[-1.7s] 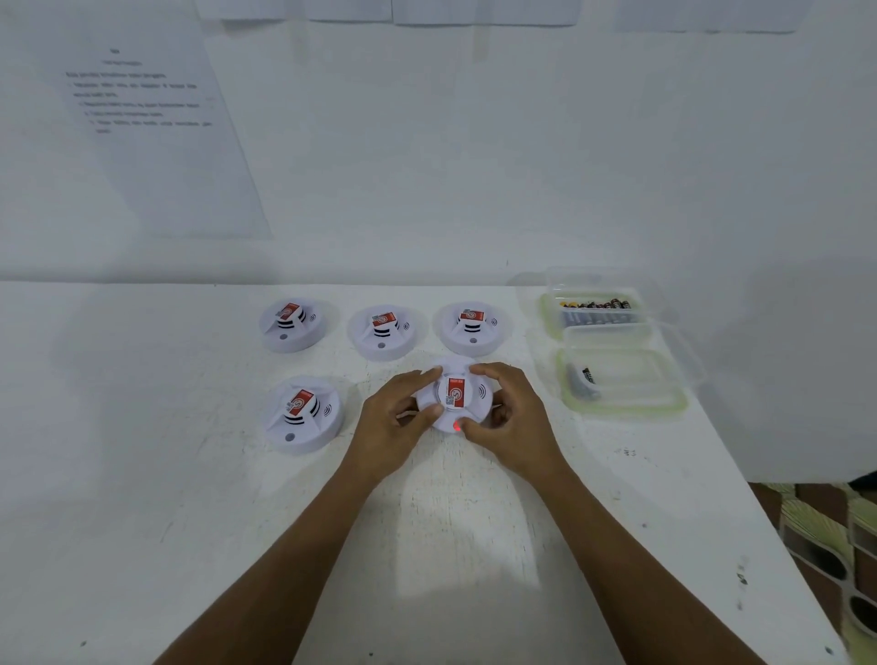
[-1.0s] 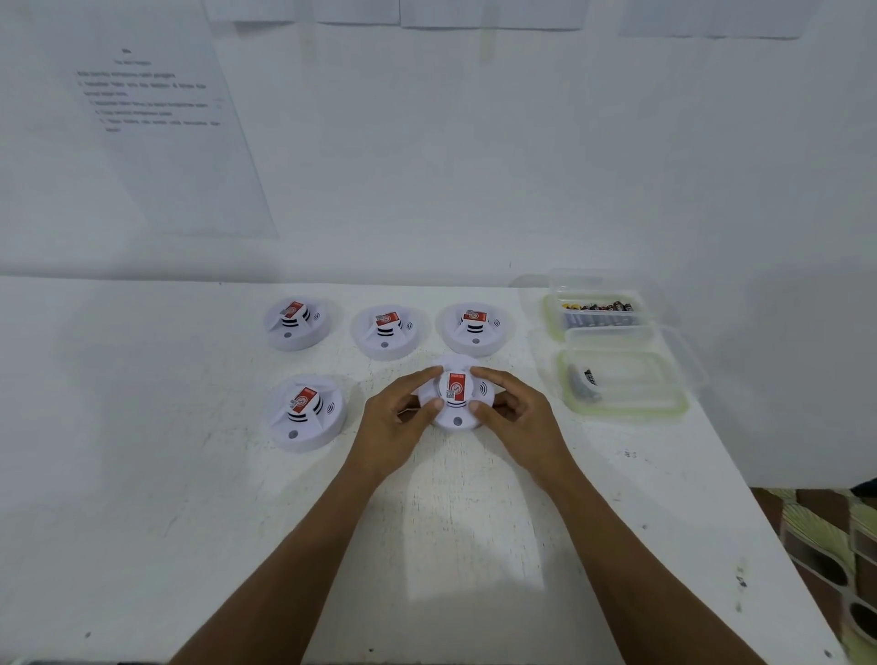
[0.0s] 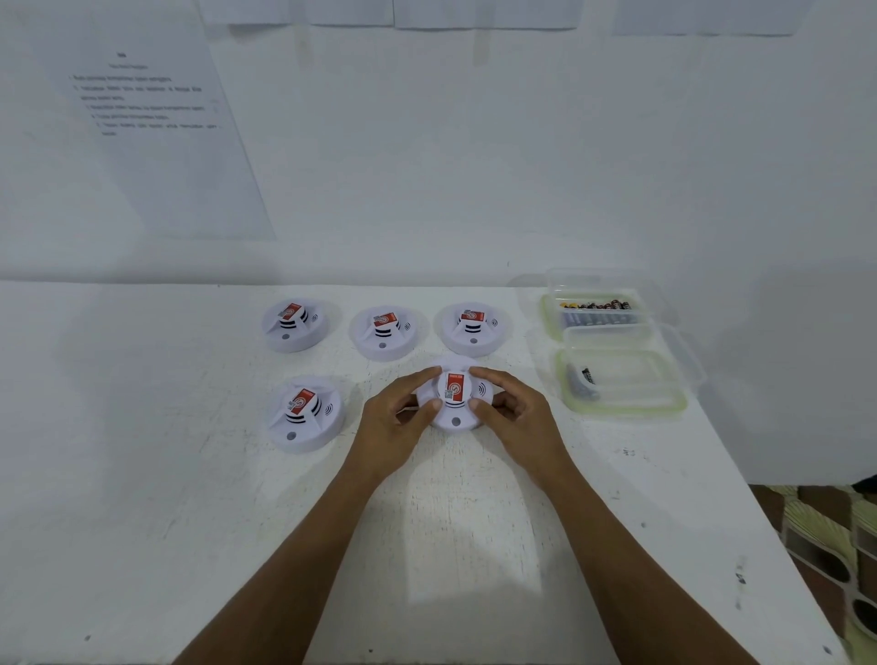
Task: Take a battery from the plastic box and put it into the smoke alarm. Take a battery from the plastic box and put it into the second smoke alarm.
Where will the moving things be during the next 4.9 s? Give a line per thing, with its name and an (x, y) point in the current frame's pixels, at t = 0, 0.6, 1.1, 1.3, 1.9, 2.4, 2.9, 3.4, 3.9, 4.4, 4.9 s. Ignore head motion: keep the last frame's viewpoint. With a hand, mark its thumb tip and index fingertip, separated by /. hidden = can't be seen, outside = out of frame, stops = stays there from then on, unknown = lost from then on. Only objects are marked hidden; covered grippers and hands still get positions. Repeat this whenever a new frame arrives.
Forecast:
white round smoke alarm: (304, 413) (304, 413) (304, 413) (304, 413) (304, 413) (304, 413) (304, 413) (304, 413) (304, 413) (298, 414) (323, 408)
left hand: (437, 400)/(437, 366) (436, 401)/(435, 367) (437, 401)/(433, 367) (436, 400)/(434, 366) (437, 401)/(436, 367) (442, 403)/(438, 367) (452, 407)/(445, 376) (408, 362)/(339, 334) (306, 449)/(265, 385) (292, 430)/(283, 381) (317, 468)/(305, 365)
right hand: (472, 401)/(474, 370) (472, 400)/(473, 371) (472, 401)/(473, 370) (473, 400)/(474, 370) (474, 399)/(476, 371) (472, 401)/(476, 370) (466, 407)/(475, 378) (469, 401)/(481, 374) (363, 464)/(359, 436) (317, 442)/(317, 402) (345, 414)/(353, 381)

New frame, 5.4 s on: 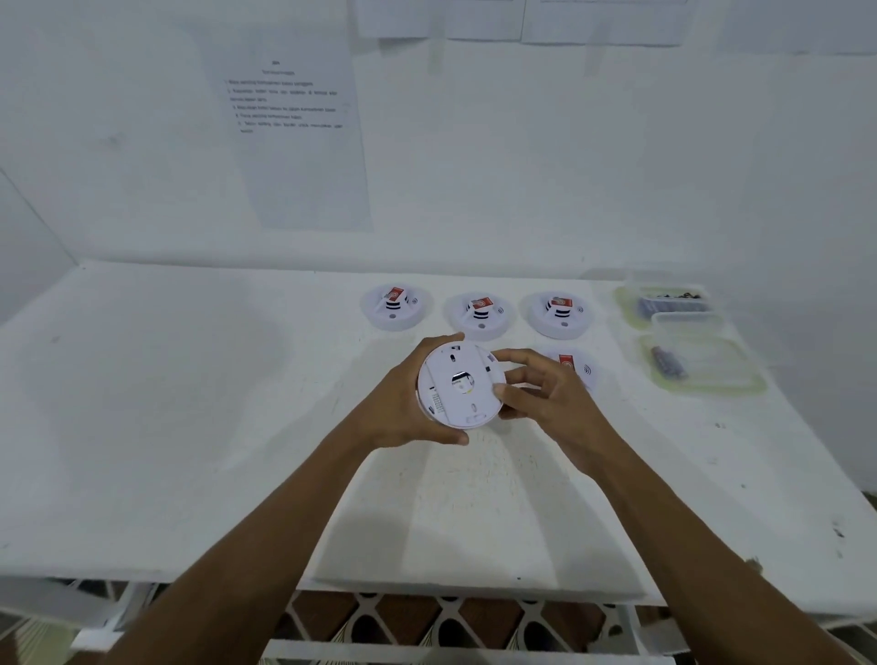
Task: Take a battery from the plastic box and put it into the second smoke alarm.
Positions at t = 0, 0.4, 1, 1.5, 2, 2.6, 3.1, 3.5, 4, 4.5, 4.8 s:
white round smoke alarm: (459, 385) (454, 376) (448, 371) (387, 375) (435, 371) (455, 360) (451, 357) (515, 348) (637, 338) (663, 340) (674, 335)
white mounting plate: (463, 383) (458, 371) (455, 367) (473, 398) stops
black AA battery: hidden hidden hidden (378, 355) (431, 346) (454, 334) (454, 336) (572, 322) (705, 347) (695, 356) (695, 356)
black AA battery: hidden hidden hidden (382, 365) (431, 358) (466, 349) (494, 341) (515, 335) (650, 326) (679, 329) (689, 324)
left hand: (469, 438)/(461, 343) (474, 422)/(462, 339) (466, 415)/(452, 340) (399, 423)/(386, 336) (446, 420)/(443, 325) (478, 399)/(465, 301) (469, 395)/(461, 306) (522, 399)/(518, 304) (660, 387)/(638, 298) (693, 391)/(668, 300) (696, 383)/(683, 297)
right hand: (493, 386)/(490, 357) (443, 389)/(467, 341) (440, 385)/(454, 327) (486, 369)/(465, 344) (433, 351)/(439, 310) (437, 330)/(466, 294) (446, 344)/(442, 328) (575, 312)/(571, 303) (696, 336)/(704, 332) (712, 320)/(709, 317) (706, 319)/(699, 318)

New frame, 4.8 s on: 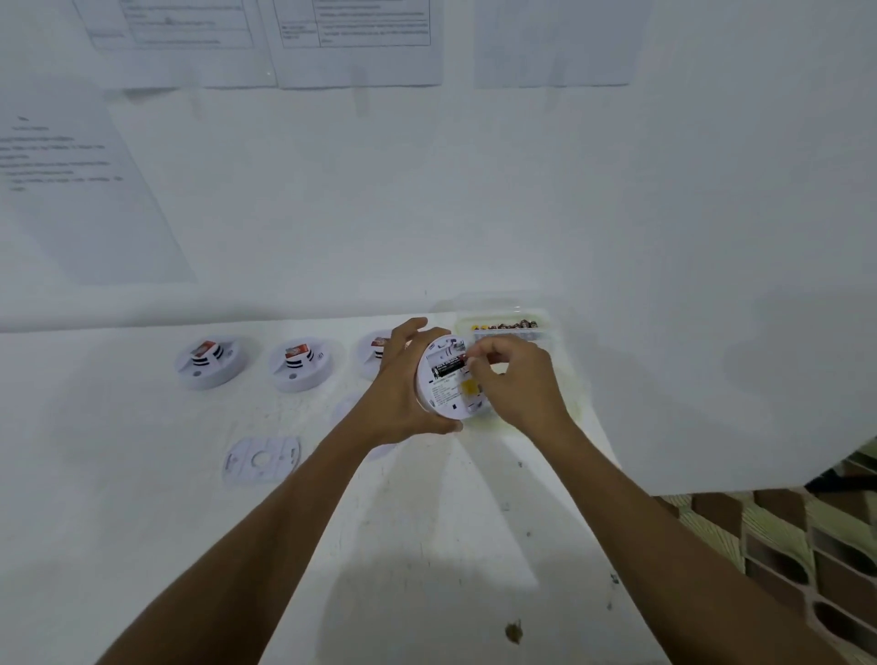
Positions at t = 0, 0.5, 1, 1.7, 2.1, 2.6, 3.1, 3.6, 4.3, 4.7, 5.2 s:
white round smoke alarm: (454, 376) (441, 369) (459, 355) (444, 351) (448, 346) (434, 333) (429, 330) (442, 329) (432, 324) stops
black AA battery: (449, 366) (436, 359) (456, 346) (509, 364) (506, 391) stops
blue and yellow AA battery: hidden hidden hidden hidden hidden hidden (481, 324) (439, 320) (428, 315) stops
left hand: (464, 429)/(451, 337) (458, 412)/(442, 332) (477, 395)/(455, 320) (456, 394)/(438, 316) (461, 390)/(441, 312) (446, 373)/(427, 298) (442, 370)/(423, 300) (460, 367)/(442, 301) (442, 365)/(428, 294) (435, 360)/(419, 296) (442, 370)/(424, 298)
right hand: (476, 359)/(467, 358) (456, 346)/(459, 346) (470, 335)/(483, 318) (513, 355)/(513, 349) (511, 388)/(508, 377) (482, 312)/(478, 306) (481, 325)/(481, 318) (453, 305)/(458, 303) (473, 298)/(463, 292) (484, 328)/(482, 325) (481, 282)/(479, 276)

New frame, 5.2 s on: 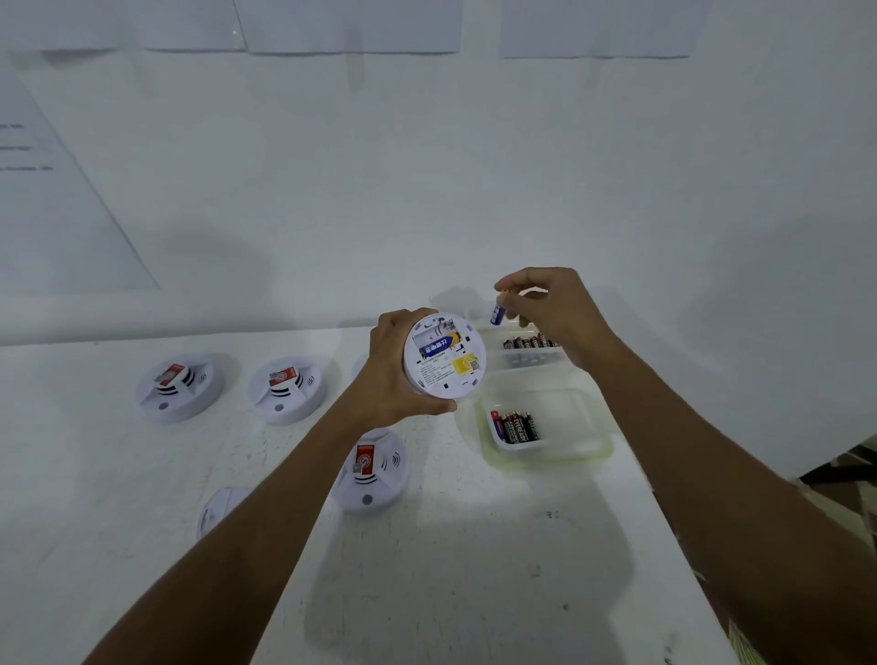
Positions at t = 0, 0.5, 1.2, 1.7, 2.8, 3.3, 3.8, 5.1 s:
white round smoke alarm: (444, 355) (463, 392) (347, 460) (124, 510) (146, 485) (157, 474) (188, 450) (167, 462)
white mounting plate: (222, 510) (222, 510) (222, 510) (222, 510) (171, 472) (155, 470) (138, 462) (179, 456)
blue and yellow AA battery: (440, 344) (452, 382) (342, 449) (119, 495) hidden hidden hidden hidden
blue and yellow AA battery: (499, 311) (451, 371) (343, 428) (113, 480) hidden hidden hidden hidden
left hand: (459, 407)/(435, 319) (482, 444)/(461, 346) (368, 524)/(355, 403) (123, 591)/(130, 452) (157, 544)/(174, 431) (114, 527)/(189, 423) (197, 497)/(176, 398) (179, 509)/(201, 423)
right hand: (502, 299)/(499, 292) (457, 367)/(453, 358) (330, 425)/(367, 374) (234, 502)/(233, 473) (169, 472)/(180, 450) (98, 495)/(162, 430) (73, 481)/(152, 416) (138, 460)/(196, 432)

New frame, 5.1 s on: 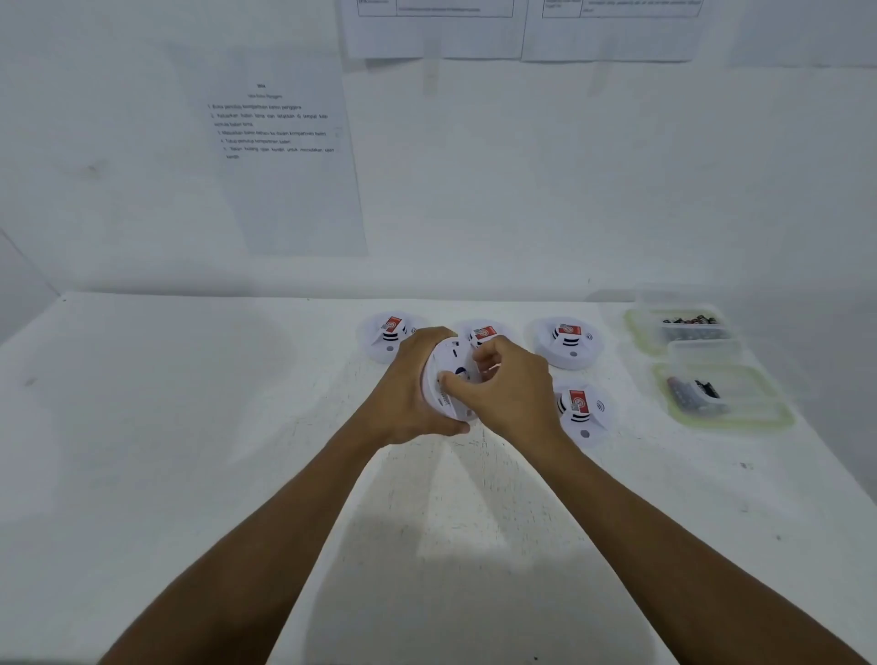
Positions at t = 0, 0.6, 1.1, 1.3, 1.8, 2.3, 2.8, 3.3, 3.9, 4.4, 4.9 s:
white round smoke alarm: (451, 378) (447, 379) (438, 394) (445, 405) (447, 413) stops
left hand: (475, 411)/(456, 356) (464, 388)/(438, 338) (431, 395)/(423, 363) (433, 417)/(425, 381) (433, 425)/(425, 388) stops
right hand: (441, 371)/(472, 357) (463, 365)/(460, 351) (445, 423)/(459, 375) (449, 425)/(465, 379) (449, 433)/(468, 383) (449, 437)/(467, 387) (455, 431)/(468, 388) (467, 421)/(467, 388) stops

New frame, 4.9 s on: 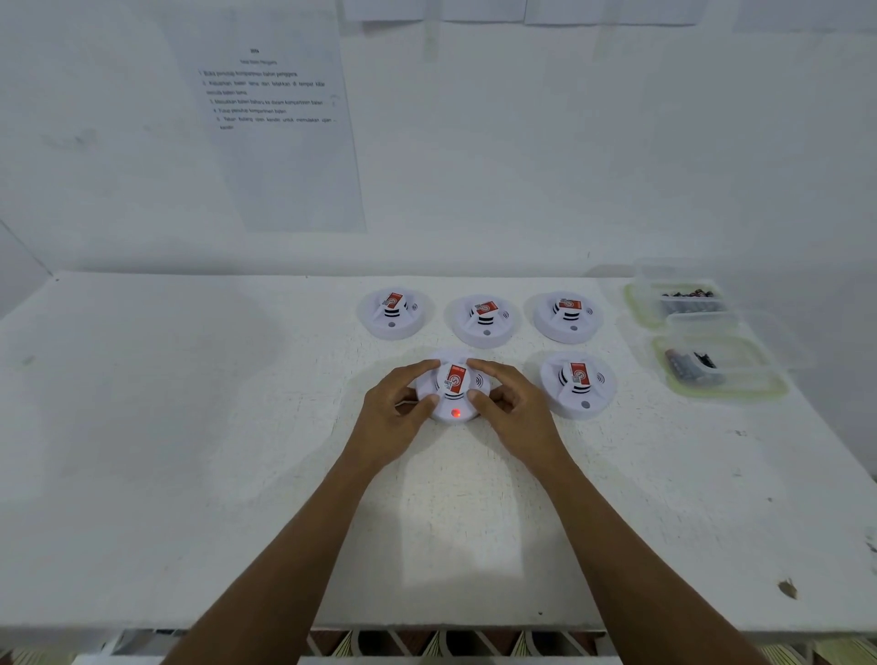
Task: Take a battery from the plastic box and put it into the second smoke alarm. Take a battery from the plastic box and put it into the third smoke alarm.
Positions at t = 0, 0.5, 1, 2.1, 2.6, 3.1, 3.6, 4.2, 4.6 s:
white round smoke alarm: (393, 313) (393, 313) (393, 313) (393, 313) (393, 313) (396, 311) (420, 307) (464, 311) (464, 315)
left hand: (432, 396)/(430, 361) (434, 395)/(430, 361) (434, 395)/(430, 362) (447, 398)/(435, 362) (450, 386)/(437, 362) (404, 339)/(386, 296) (434, 322)/(412, 286) (482, 352)/(453, 274) (479, 372)/(457, 274)
right hand: (473, 392)/(472, 362) (473, 391)/(473, 362) (473, 392)/(473, 362) (467, 398)/(473, 362) (467, 390)/(472, 367) (470, 383)/(473, 359) (445, 330)/(440, 295) (495, 309)/(497, 294) (496, 314)/(494, 285)

